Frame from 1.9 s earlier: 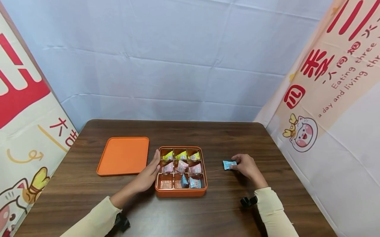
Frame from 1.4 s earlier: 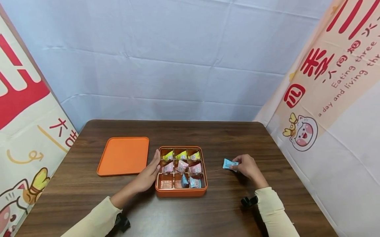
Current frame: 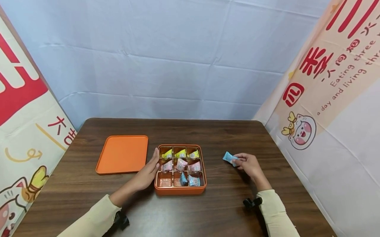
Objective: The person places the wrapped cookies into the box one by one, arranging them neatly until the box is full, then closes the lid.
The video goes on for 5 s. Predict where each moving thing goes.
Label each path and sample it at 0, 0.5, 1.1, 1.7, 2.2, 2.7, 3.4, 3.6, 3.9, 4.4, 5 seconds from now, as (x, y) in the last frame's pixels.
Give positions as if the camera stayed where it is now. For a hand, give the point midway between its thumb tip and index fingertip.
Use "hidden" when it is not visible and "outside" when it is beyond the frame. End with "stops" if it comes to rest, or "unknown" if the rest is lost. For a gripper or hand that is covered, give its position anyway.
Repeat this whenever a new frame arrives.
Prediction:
light blue wrapped cookie: (230, 159) (231, 159) (229, 158) (224, 158) (222, 157) (217, 157) (205, 159) (203, 160) (196, 162) (187, 165) (177, 170)
right hand: (237, 158) (239, 157) (238, 159) (233, 158) (231, 157) (226, 157) (215, 159) (212, 159) (206, 161) (197, 163) (186, 166)

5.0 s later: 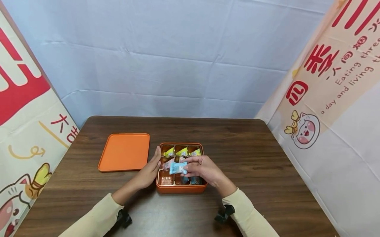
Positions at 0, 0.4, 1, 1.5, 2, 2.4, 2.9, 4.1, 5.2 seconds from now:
light blue wrapped cookie: (179, 168) (174, 170) (170, 175) (169, 179) stops
right hand: (187, 165) (183, 167) (177, 172) (176, 174) (176, 174) (168, 164) (146, 159) (142, 160) unknown

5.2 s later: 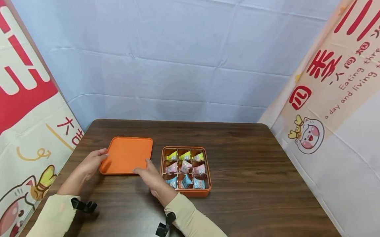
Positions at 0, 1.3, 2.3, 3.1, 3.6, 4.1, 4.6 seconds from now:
orange square lid: (127, 155) (128, 151) (146, 146) (160, 145) (165, 142) (169, 140) (177, 150)
left hand: (113, 152) (112, 151) (128, 150) (139, 148) (145, 148) (148, 148) (155, 150)

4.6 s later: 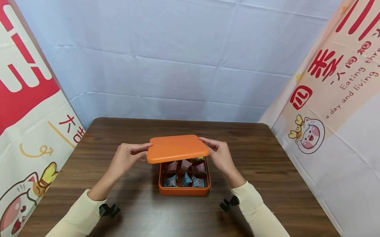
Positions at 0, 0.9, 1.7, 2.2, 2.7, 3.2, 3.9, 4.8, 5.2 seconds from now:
orange square lid: (177, 148) (182, 162) (184, 166) stops
left hand: (155, 148) (163, 157) (169, 164) (166, 164) (165, 173) (167, 174) (168, 176) (164, 165) (166, 152)
right hand: (205, 142) (207, 154) (209, 159) (211, 154) (205, 146) (204, 146) (204, 146) (207, 149) (210, 164)

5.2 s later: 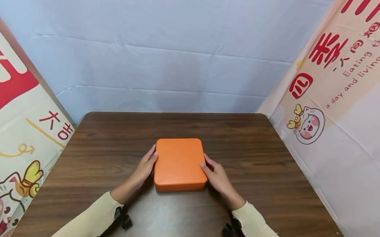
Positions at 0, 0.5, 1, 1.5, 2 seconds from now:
right hand: (206, 158) (208, 167) (207, 159) (202, 152) unknown

